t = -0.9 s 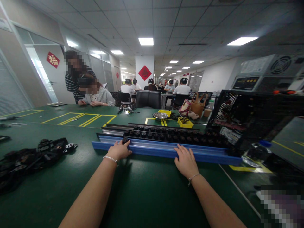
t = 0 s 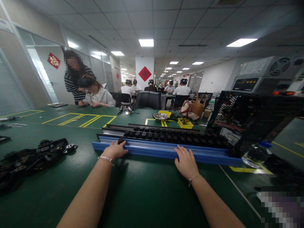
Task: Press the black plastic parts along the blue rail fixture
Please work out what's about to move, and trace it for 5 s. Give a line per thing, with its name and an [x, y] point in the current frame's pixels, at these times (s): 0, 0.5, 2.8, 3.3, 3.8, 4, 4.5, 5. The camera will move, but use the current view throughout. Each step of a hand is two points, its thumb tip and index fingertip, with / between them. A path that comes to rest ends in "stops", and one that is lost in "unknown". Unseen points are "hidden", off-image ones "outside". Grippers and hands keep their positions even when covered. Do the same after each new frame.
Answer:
small black plastic part: [121, 141] [119, 140] hidden hidden hidden [112, 139] [110, 139] [109, 139]

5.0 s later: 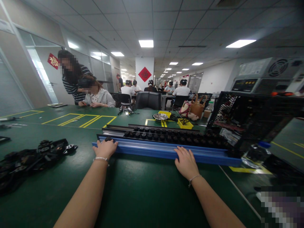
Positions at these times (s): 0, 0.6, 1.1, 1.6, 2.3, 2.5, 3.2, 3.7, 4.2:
small black plastic part: [109, 139] [108, 140] [105, 139] [104, 139] [102, 139] [101, 138] [98, 138] stops
left hand: [117, 141]/[113, 141] [115, 140]/[113, 139] [112, 140]/[110, 138] [111, 140]/[109, 138] [108, 140]/[107, 138] [107, 140]/[106, 138] [103, 139]/[103, 137] stops

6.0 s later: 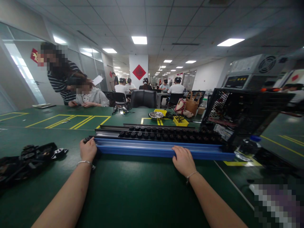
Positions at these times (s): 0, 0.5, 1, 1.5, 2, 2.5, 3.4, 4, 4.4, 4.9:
small black plastic part: [227, 149] [227, 149] [227, 149] [227, 149] [227, 149] [229, 149] [221, 149] [219, 148] [216, 148] [214, 148]
right hand: [175, 155]/[172, 149] [176, 155]/[172, 149] [175, 155]/[172, 149] [200, 148]/[200, 143] [221, 154]/[228, 151] [221, 151]/[230, 146] [219, 151]/[222, 146] [219, 152]/[219, 147] [218, 151]/[218, 146] [216, 151]/[215, 146]

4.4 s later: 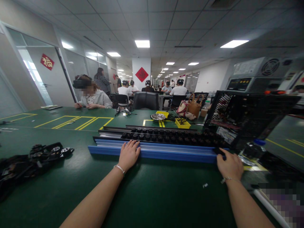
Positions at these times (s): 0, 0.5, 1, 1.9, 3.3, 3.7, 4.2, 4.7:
small black plastic part: [218, 151] [215, 151] [213, 151] [211, 151] [203, 150] [202, 150] [199, 150] [198, 150]
right hand: [220, 154]/[221, 149] [219, 154]/[217, 149] [215, 154]/[214, 149] [214, 153]/[212, 149] [207, 153]/[204, 149] [205, 153]/[203, 148] [203, 153]/[200, 148] [202, 153]/[199, 148]

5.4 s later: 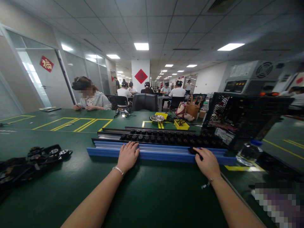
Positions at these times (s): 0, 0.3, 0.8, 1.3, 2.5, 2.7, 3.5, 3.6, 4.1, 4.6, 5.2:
small black plastic part: [193, 151] [192, 151] [191, 151] [189, 151] [186, 151] [185, 151] [184, 150] [184, 150] [183, 150] [182, 150] [179, 149]
left hand: [138, 149]/[139, 144] [138, 149]/[139, 144] [139, 149]/[139, 144] [149, 150]/[149, 144] unknown
right hand: [198, 154]/[194, 149] [197, 154]/[193, 149] [195, 155]/[191, 148] [193, 155]/[190, 148] [190, 155]/[186, 148] [189, 155]/[185, 148] [188, 156]/[184, 148] [188, 156]/[184, 148] [186, 156]/[183, 148] [185, 156]/[182, 148] [183, 157]/[179, 147]

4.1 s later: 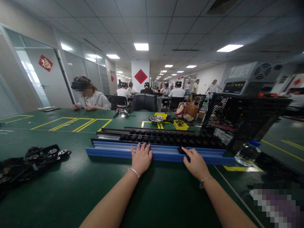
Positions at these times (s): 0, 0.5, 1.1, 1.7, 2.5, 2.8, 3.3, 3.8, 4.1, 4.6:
small black plastic part: [182, 150] [181, 150] [178, 150] [177, 150] [175, 150] [175, 150] [173, 150] [172, 150] [171, 150] [168, 149]
right hand: [185, 156]/[182, 148] [184, 156]/[181, 148] [182, 157]/[179, 147] [180, 157]/[177, 147] [179, 157]/[175, 147] [179, 157]/[175, 147] [177, 157]/[173, 147] [176, 153]/[171, 148] [174, 154]/[171, 148] [172, 157]/[168, 147]

